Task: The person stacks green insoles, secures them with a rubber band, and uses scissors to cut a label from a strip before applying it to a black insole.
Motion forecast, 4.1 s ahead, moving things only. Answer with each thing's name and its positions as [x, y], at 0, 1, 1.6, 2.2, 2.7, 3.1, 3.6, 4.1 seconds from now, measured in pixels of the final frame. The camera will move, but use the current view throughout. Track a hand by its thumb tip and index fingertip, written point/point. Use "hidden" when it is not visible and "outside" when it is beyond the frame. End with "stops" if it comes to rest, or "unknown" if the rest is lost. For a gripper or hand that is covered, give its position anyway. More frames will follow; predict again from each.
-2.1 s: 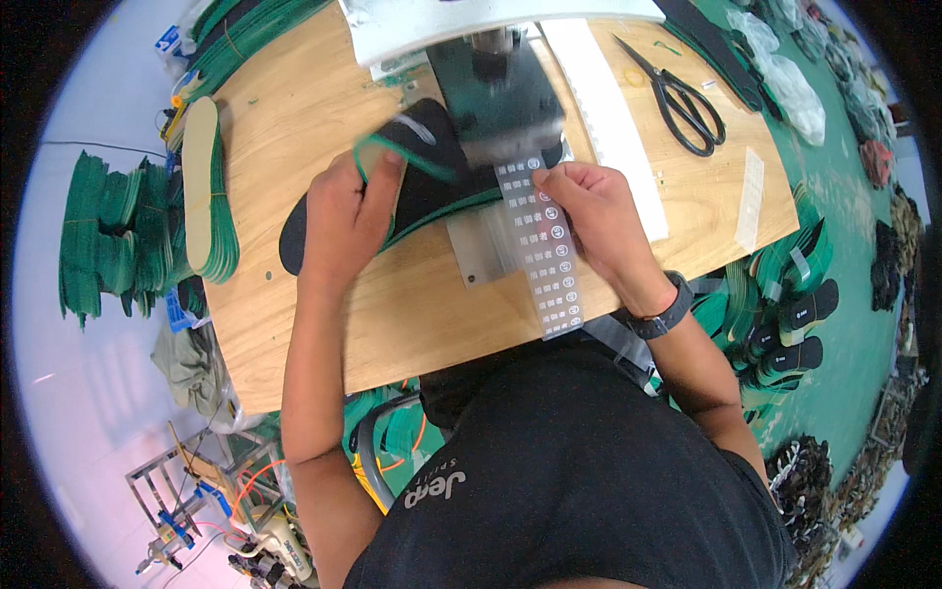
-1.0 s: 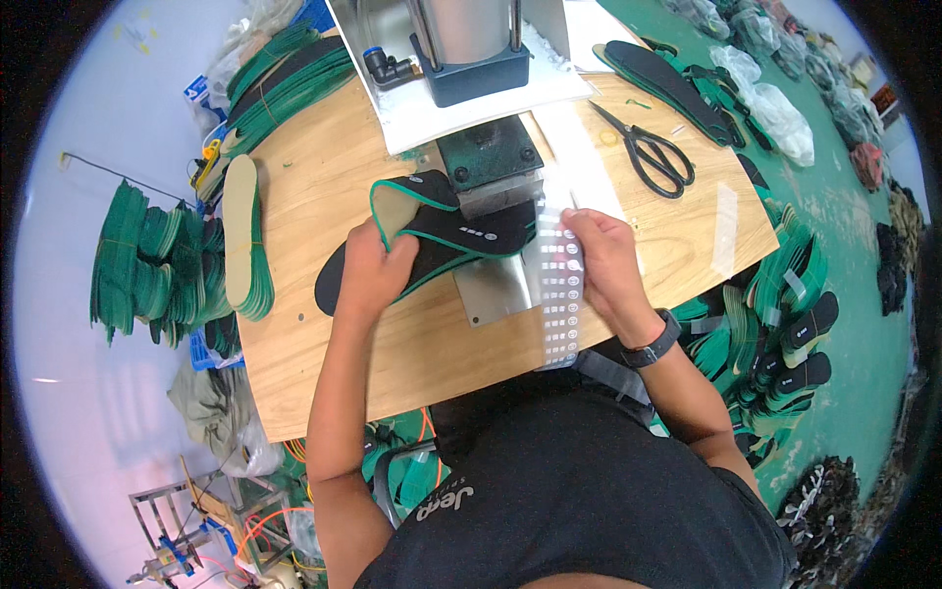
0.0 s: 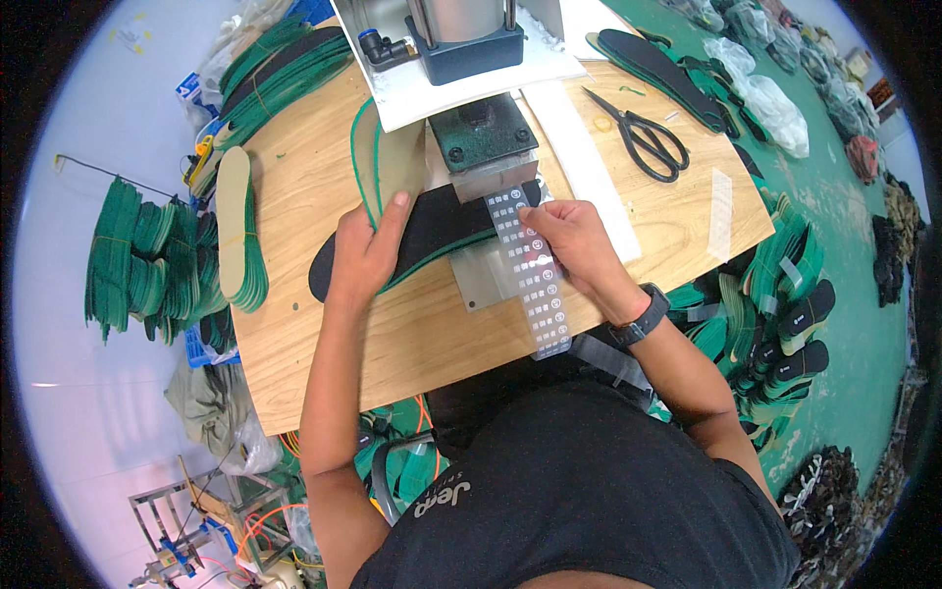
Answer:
translucent strip of printed labels: [531, 271] [570, 276] [527, 274] [530, 281] [529, 281] [550, 281] [522, 275] [525, 277]
left hand: [402, 195]/[400, 211] [424, 229]/[413, 197] [384, 211]/[391, 211] [392, 215]/[400, 221] [447, 250]/[428, 195] [407, 226]/[405, 219] [367, 213]/[369, 205] [373, 215]/[374, 209]
right hand: [521, 212]/[524, 237] [580, 200]/[568, 211] [520, 217]/[523, 240] [520, 212]/[525, 242] [521, 220]/[527, 249] [564, 197]/[553, 217] [517, 214]/[523, 242] [517, 216]/[524, 241]

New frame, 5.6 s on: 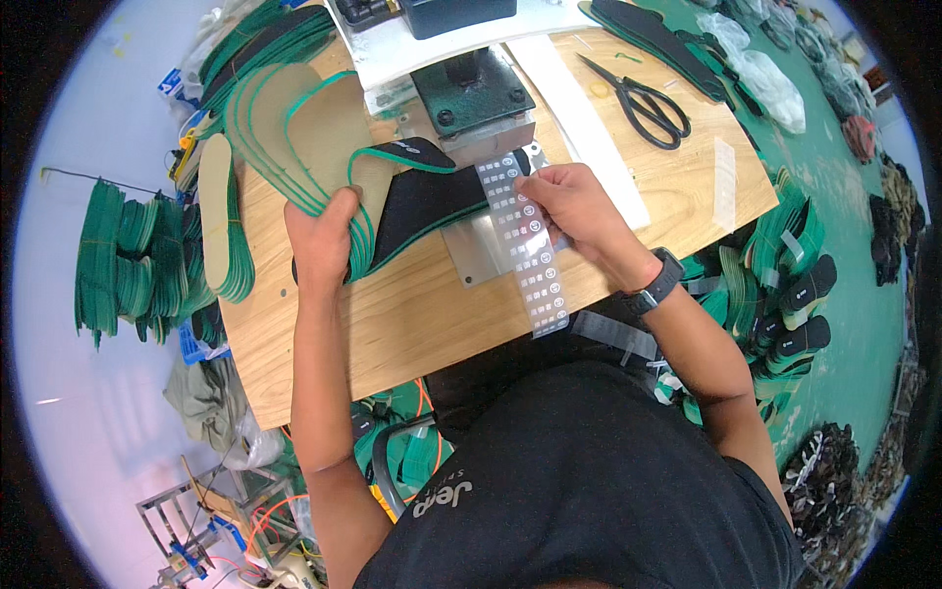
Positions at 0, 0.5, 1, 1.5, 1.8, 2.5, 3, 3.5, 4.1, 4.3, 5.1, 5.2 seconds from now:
stack of black and green insoles: [390, 203] [391, 202] [411, 190] [405, 192] [396, 198] [393, 200] [413, 191] [403, 195] [384, 201] stops
translucent strip of printed labels: [525, 244] [526, 247] [529, 257] [540, 246] [538, 255] [524, 245] [527, 259] [549, 262] [521, 254] [521, 249] [523, 251] [524, 260]
left hand: [350, 188]/[348, 177] [360, 189]/[355, 177] [415, 217]/[394, 174] [423, 217]/[403, 177] [379, 199]/[377, 184] [362, 197]/[352, 176] [416, 225]/[393, 169] [404, 205]/[390, 193] [357, 196]/[344, 179] [359, 198]/[344, 179] [363, 197]/[353, 184] [367, 198]/[357, 185]
right hand: [517, 179]/[522, 205] [513, 181]/[523, 209] [512, 185]/[524, 213] [543, 177]/[543, 206] [541, 168]/[541, 195] [514, 185]/[527, 214] [512, 188]/[529, 218] [563, 168]/[555, 191] [510, 184]/[524, 212] stops

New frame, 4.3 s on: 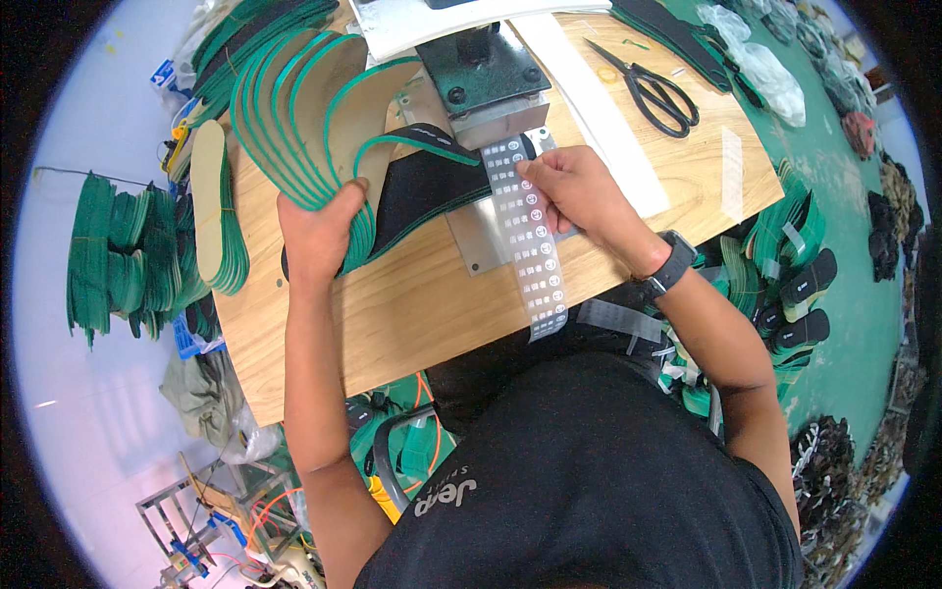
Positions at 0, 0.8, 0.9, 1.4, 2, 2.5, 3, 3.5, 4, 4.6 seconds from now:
stack of black and green insoles: [383, 184] [382, 183] [387, 183] [415, 177] [410, 175] [367, 184] [364, 187] [367, 186] [372, 184] [409, 174]
translucent strip of printed labels: [527, 236] [529, 238] [530, 247] [534, 250] [560, 246] [530, 244] [532, 239] [531, 238] [534, 250] [550, 239]
left hand: [358, 183]/[342, 163] [362, 181]/[351, 168] [366, 182]/[355, 169] [421, 214]/[391, 132] [411, 210]/[395, 138] [342, 185]/[334, 172] [339, 186]/[332, 178] [343, 188]/[334, 185] [351, 193]/[339, 181] [413, 218]/[378, 132]
right hand: [518, 164]/[530, 195] [515, 170]/[533, 202] [514, 169]/[534, 201] [519, 179]/[534, 210] [570, 154]/[566, 180] [518, 169]/[531, 195] [517, 173]/[531, 198] [514, 174]/[532, 198] [515, 174]/[528, 204] [548, 166]/[552, 196]

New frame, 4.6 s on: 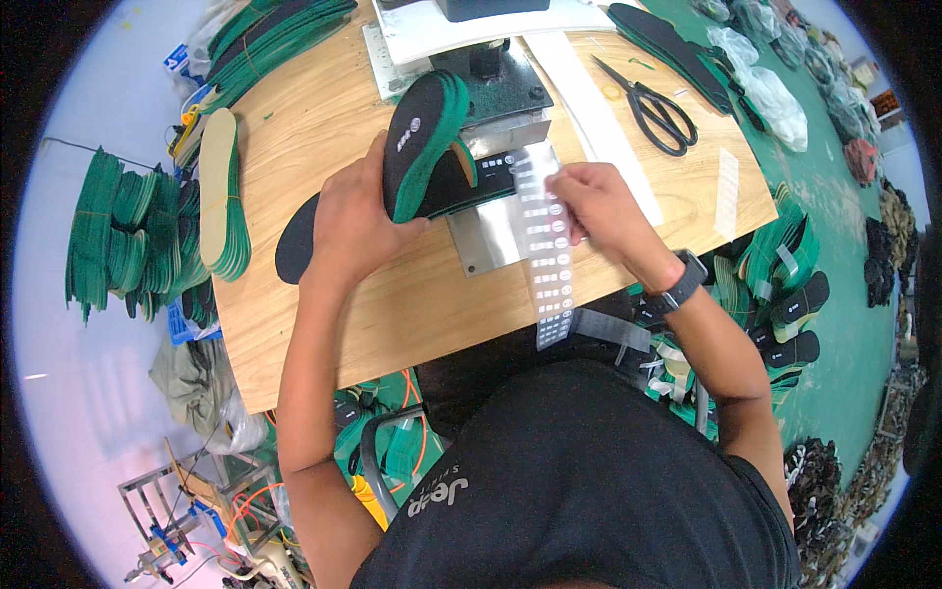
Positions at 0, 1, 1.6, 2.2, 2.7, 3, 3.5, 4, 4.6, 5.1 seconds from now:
stack of black and green insoles: [415, 177] [368, 179] [363, 181] [364, 184] [366, 184] [372, 184] [381, 175] [389, 180] [340, 230] [437, 270]
translucent strip of printed labels: [546, 247] [527, 249] [526, 250] [527, 252] [532, 256] [533, 256] [559, 246] [558, 139] hidden hidden
left hand: [416, 219]/[388, 134] [348, 190]/[333, 168] [345, 193]/[326, 169] [351, 193]/[334, 170] [349, 196]/[333, 175] [360, 198]/[344, 167] [395, 217]/[357, 163] [381, 219]/[351, 166] [328, 295]/[287, 246] [381, 364]/[351, 309]
right hand: [548, 177]/[550, 207] [515, 177]/[525, 203] [510, 177]/[526, 204] [513, 179]/[527, 205] [514, 184]/[530, 211] [513, 183]/[529, 212] [566, 170]/[569, 198] [573, 45]/[579, 69] [685, 63]/[683, 56] [416, 361]/[370, 299]

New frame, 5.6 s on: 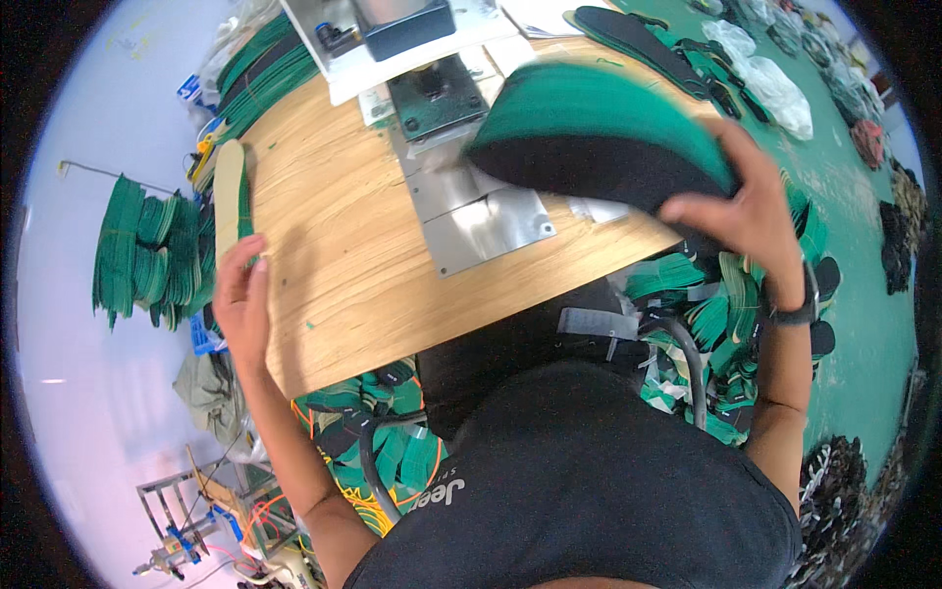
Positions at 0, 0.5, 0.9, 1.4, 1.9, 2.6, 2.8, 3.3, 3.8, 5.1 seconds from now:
stack of black and green insoles: [603, 144] [684, 106] stops
stack of green insoles with tan and black faces: [233, 203] [239, 202] [248, 228] [273, 274] [325, 276] [282, 322] [327, 326] [334, 301] [403, 286] [426, 283]
thin yellow rubber band: hidden hidden hidden hidden [340, 303] [367, 255] [379, 237] [408, 194] [474, 213] hidden
left hand: [261, 265]/[259, 245] [239, 196]/[232, 213] [254, 226]/[239, 241] [257, 250]/[270, 245] [289, 289]/[315, 258] [252, 343]/[278, 286] [354, 347]/[410, 296] [218, 364]/[232, 291] [362, 333]/[328, 277] [352, 339]/[323, 292]
right hand: [667, 207]/[682, 127] [688, 92]/[707, 88] [604, 129]/[603, 97] [297, 281]/[288, 261] [363, 314]/[364, 302] [447, 317]/[401, 266] [399, 365]/[363, 329] [387, 338]/[371, 265] [466, 276]/[451, 227] [736, 37]/[733, 38]

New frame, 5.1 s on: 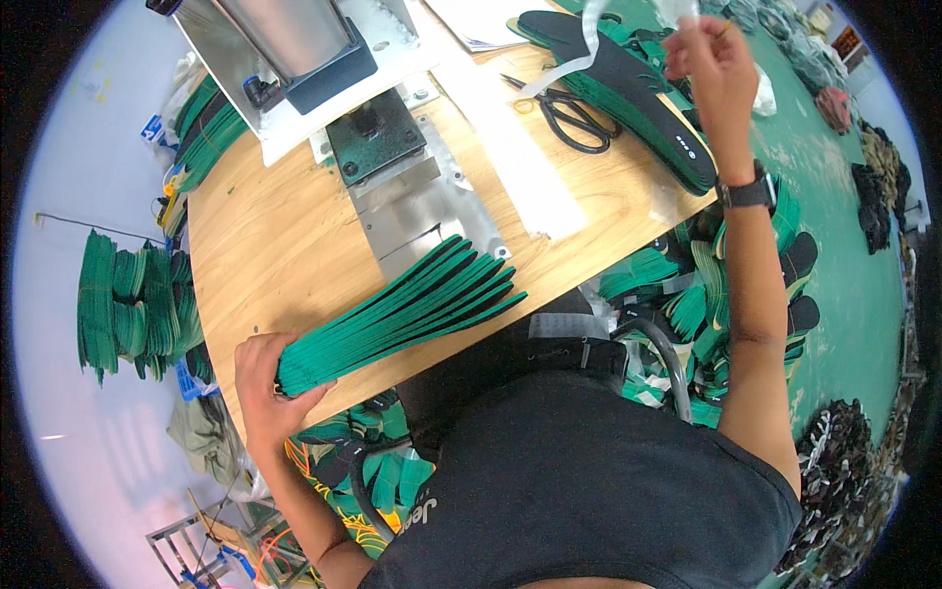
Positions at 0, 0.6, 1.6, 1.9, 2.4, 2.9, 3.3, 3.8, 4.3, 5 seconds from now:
stack of green insoles with tan and black faces: [390, 321] [402, 319] [395, 302] [391, 317] [392, 303] [398, 311] [400, 312] [400, 311] [402, 311] [379, 275]
thin yellow rubber band: hidden [451, 240] [502, 205] [485, 211] [494, 228] [508, 190] [513, 222] [519, 220] [531, 230] [496, 184]
left hand: [327, 382]/[294, 341] [352, 385]/[307, 314] [343, 365]/[294, 325] [341, 366]/[295, 320] [337, 360]/[287, 320] [289, 338]/[279, 298] [342, 388]/[288, 306] [347, 391]/[302, 309] [343, 386]/[299, 306] [322, 349]/[273, 278]
right hand: [684, 27]/[681, 29] [466, 332]/[420, 272] [492, 291]/[469, 211] [474, 300]/[444, 221] [486, 300]/[458, 239] [485, 220]/[479, 189] [494, 293]/[476, 219] [503, 303]/[479, 222] [511, 303]/[486, 227] [482, 252]/[470, 186]

